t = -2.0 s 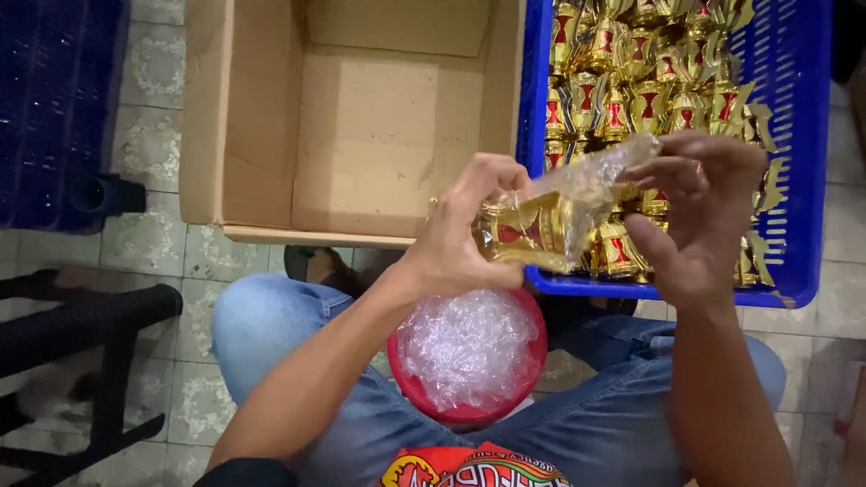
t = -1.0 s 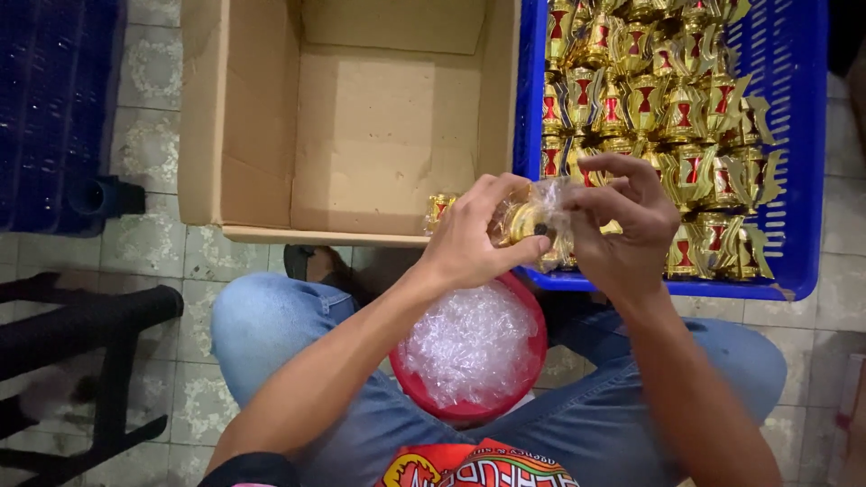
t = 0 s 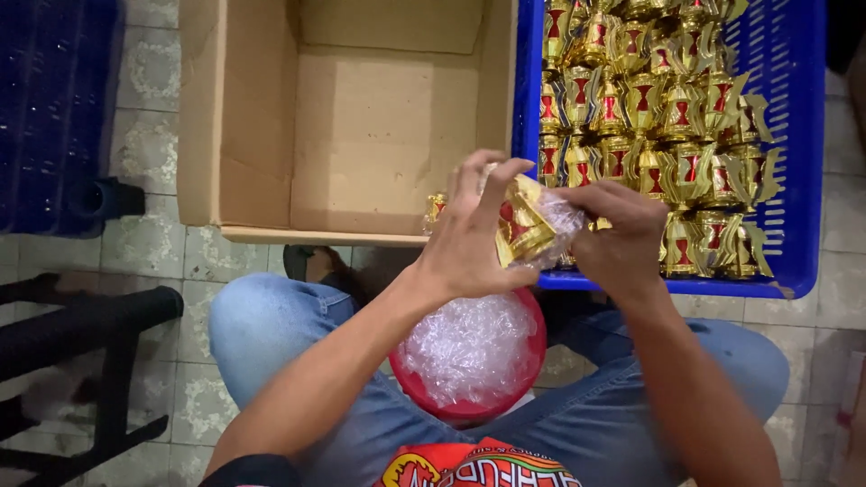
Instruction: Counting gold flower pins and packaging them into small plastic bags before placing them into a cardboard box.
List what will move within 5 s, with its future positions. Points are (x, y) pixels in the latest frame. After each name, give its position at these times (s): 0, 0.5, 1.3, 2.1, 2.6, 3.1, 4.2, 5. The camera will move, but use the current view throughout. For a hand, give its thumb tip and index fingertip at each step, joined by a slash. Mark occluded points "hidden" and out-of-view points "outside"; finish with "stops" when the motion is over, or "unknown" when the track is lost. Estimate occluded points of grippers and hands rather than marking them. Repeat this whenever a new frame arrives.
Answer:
gold trophy-shaped piece in clear bag: (522, 221) (515, 214) (529, 215) (528, 218) (536, 231) (502, 192) (404, 125) (412, 220)
left hand: (539, 267)/(532, 163) (527, 255)/(515, 158) (559, 245)/(522, 181) (539, 253)/(528, 175) (558, 279)/(542, 185) (528, 237)/(502, 138) (412, 122)/(385, 117) (413, 227)/(409, 224)
right hand: (564, 212)/(554, 199) (563, 213)/(549, 175) (557, 182)/(555, 186) (547, 199)/(539, 165) (566, 196)/(550, 195) (540, 240)/(537, 209) (477, 197)/(482, 171) (540, 216)/(544, 191)

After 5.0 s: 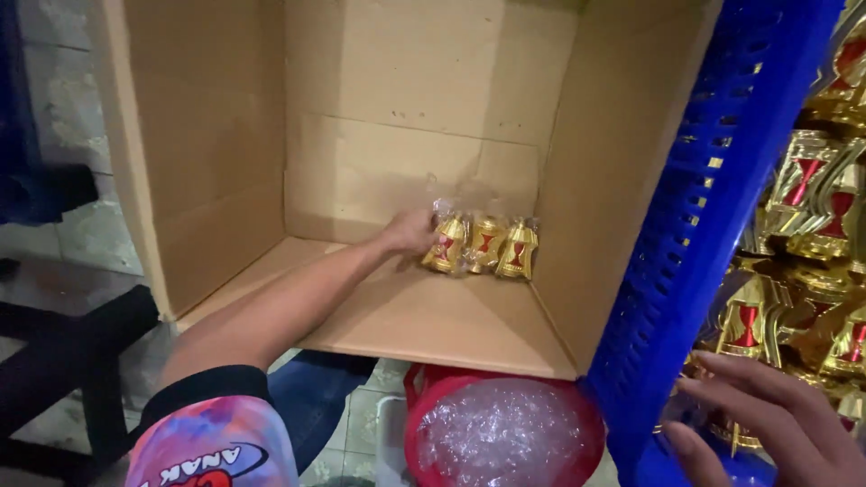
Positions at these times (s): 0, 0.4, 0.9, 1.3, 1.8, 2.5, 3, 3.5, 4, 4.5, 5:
gold trophy-shaped piece in clear bag: (448, 243) (455, 248) (453, 263) stops
small clear plastic bag: hidden hidden hidden hidden (481, 437) outside (796, 459) outside outside outside outside
left hand: (447, 241)/(442, 232) (457, 252)/(448, 242) (442, 236)/(419, 225) (472, 396)/(410, 365) (490, 460)/(491, 442) outside outside/(557, 477) (550, 405)/(559, 431) (499, 450)/(511, 413) outside/(497, 454) outside/(483, 472)

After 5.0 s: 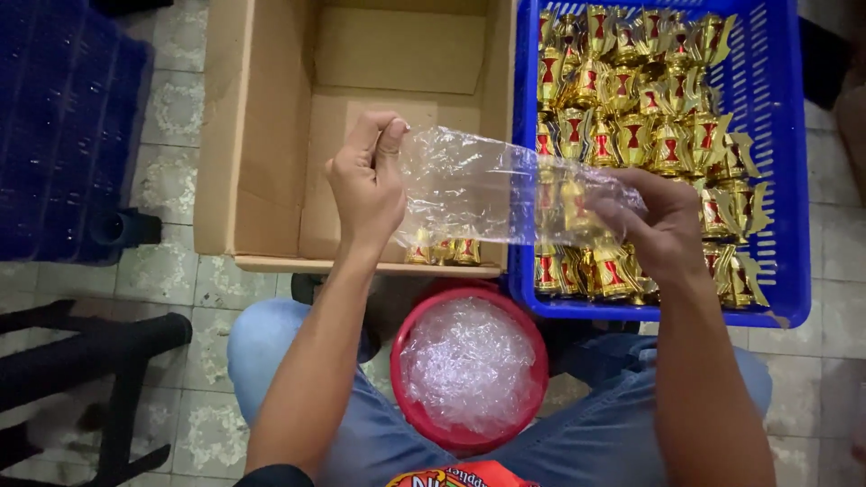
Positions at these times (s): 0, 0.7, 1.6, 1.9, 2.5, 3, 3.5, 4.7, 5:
small clear plastic bag: (507, 189) (517, 209) (520, 181) (516, 176) (547, 236) (553, 235) (551, 224) (558, 224) (565, 232)
left hand: (396, 123)/(404, 138) (414, 134)/(415, 159) (379, 134)/(393, 134) (381, 132)/(394, 133) (549, 301)/(559, 181) (564, 288)/(595, 246) (543, 239)/(542, 245) (548, 249)/(553, 175) (546, 246)/(568, 194)
right hand: (599, 203)/(593, 180) (625, 180)/(633, 184) (597, 200)/(599, 211) (613, 207)/(642, 169) (570, 206)/(570, 197) (579, 204)/(576, 203) (568, 244)/(561, 195) (592, 228)/(581, 188) (588, 200)/(584, 188)

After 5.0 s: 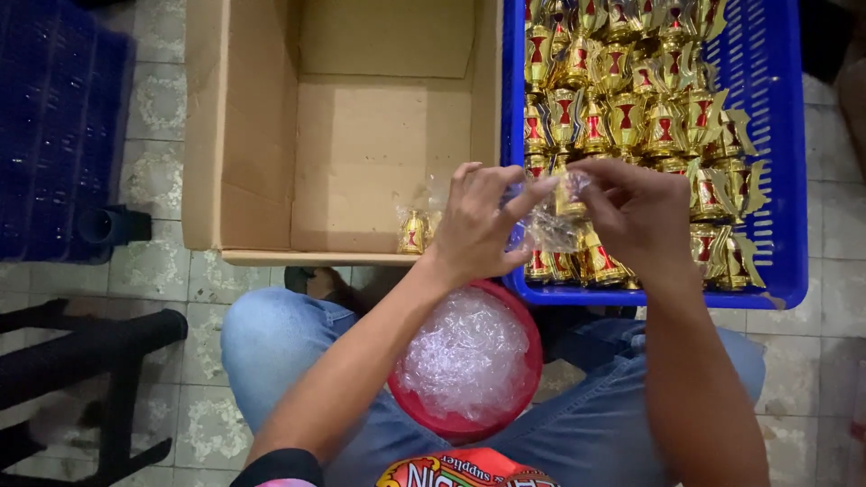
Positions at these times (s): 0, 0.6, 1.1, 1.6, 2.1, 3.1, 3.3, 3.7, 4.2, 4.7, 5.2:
small clear plastic bag: (552, 216) (440, 156) (416, 166) (445, 175) (489, 202) (491, 252) (488, 254) (483, 257) (482, 258) (478, 259) (462, 258)
gold trophy-shaped piece with red mark: (539, 261) (539, 261) (539, 261) (538, 255) (532, 256) (593, 314) (589, 308) (581, 283) (583, 276) (566, 282) (555, 285)
left hand: (533, 232)/(553, 177) (461, 180)/(424, 118) (432, 201)/(371, 131) (445, 210)/(413, 137) (481, 233)/(479, 166) (496, 284)/(520, 220) (495, 290)/(522, 228) (492, 290)/(516, 225) (496, 290)/(525, 231) (502, 289)/(528, 227) (515, 303)/(533, 233)
right hand: (575, 183)/(570, 171) (545, 322)/(510, 321) (709, 478)/outside (538, 246)/(556, 231) (523, 267)/(547, 245) (604, 304)/(537, 248) (606, 297)/(545, 235) (589, 290)/(568, 229) (579, 294)/(585, 247) (570, 302)/(581, 249) (549, 307)/(558, 253)

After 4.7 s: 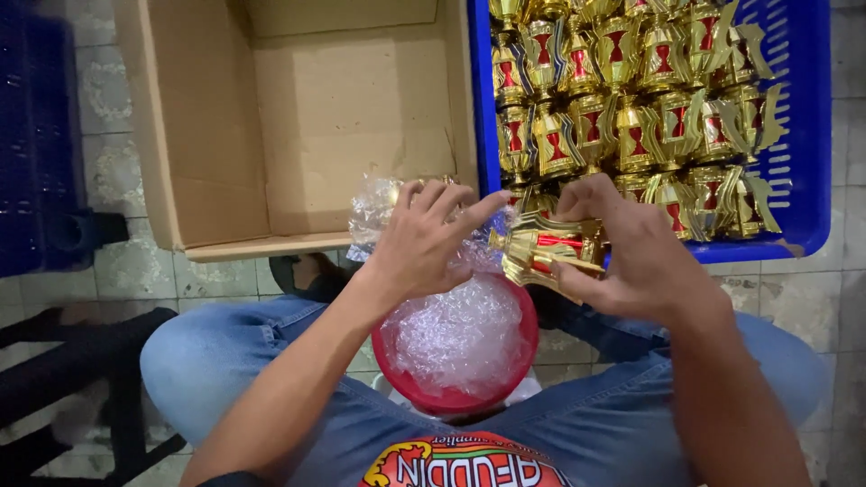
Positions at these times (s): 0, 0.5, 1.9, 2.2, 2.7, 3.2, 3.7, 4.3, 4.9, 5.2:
small clear plastic bag: (453, 233) (435, 233) (491, 259) (500, 287) (502, 295) (515, 359) (561, 350) (541, 311) (511, 287) (493, 287)
gold trophy-shaped piece with red mark: (549, 250) (536, 256) (542, 235) (526, 222) (514, 206) (505, 233) (502, 208) (526, 213) (521, 236) (514, 236)
left hand: (484, 261)/(503, 193) (499, 275)/(510, 198) (515, 271)/(529, 184) (531, 256)/(535, 167) (473, 247)/(508, 154) (493, 246)/(509, 178) (518, 249)/(513, 149) (501, 239)/(495, 154) (475, 206)/(494, 211) (478, 202)/(489, 194)
right hand: (555, 272)/(565, 212) (531, 281)/(537, 219) (535, 212)/(563, 205) (546, 194)/(562, 161) (523, 234)/(528, 228) (530, 247)/(532, 246) (550, 212)/(548, 208) (528, 235)/(538, 171) (540, 258)/(526, 220) (530, 275)/(534, 205)

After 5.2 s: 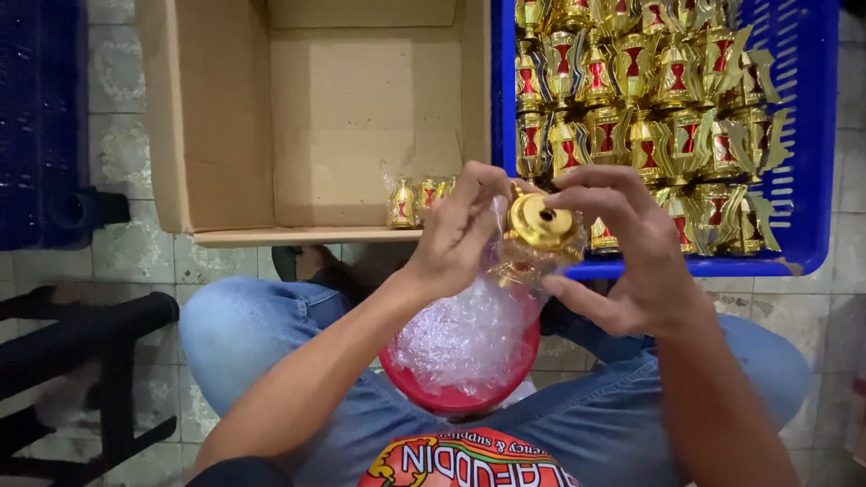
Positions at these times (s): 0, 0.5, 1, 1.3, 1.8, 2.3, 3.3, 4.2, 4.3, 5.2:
small clear plastic bag: (511, 284) (491, 284) (476, 324) (508, 317) (498, 261) (521, 203) (476, 206) (463, 203) (459, 213) (463, 201)
gold trophy-shaped piece with red mark: (540, 234) (528, 233) (509, 266) (514, 260) (498, 243) (521, 222) (474, 217) (490, 227) (470, 235) (502, 240)
left hand: (502, 200)/(512, 193) (506, 191)/(511, 187) (500, 193)/(522, 195) (539, 246)/(539, 210) (514, 193)/(516, 213) (540, 234)/(535, 229) (487, 261)/(482, 188) (449, 170)/(412, 194) (434, 198)/(408, 214) (453, 203)/(457, 204)
right hand: (548, 274)/(557, 206) (566, 250)/(566, 250) (572, 251)/(568, 246) (570, 224)/(573, 224) (570, 209)/(566, 219) (527, 254)/(535, 224) (548, 228)/(570, 184) (477, 244)/(478, 218) (481, 253)/(473, 229) (498, 255)/(482, 228)

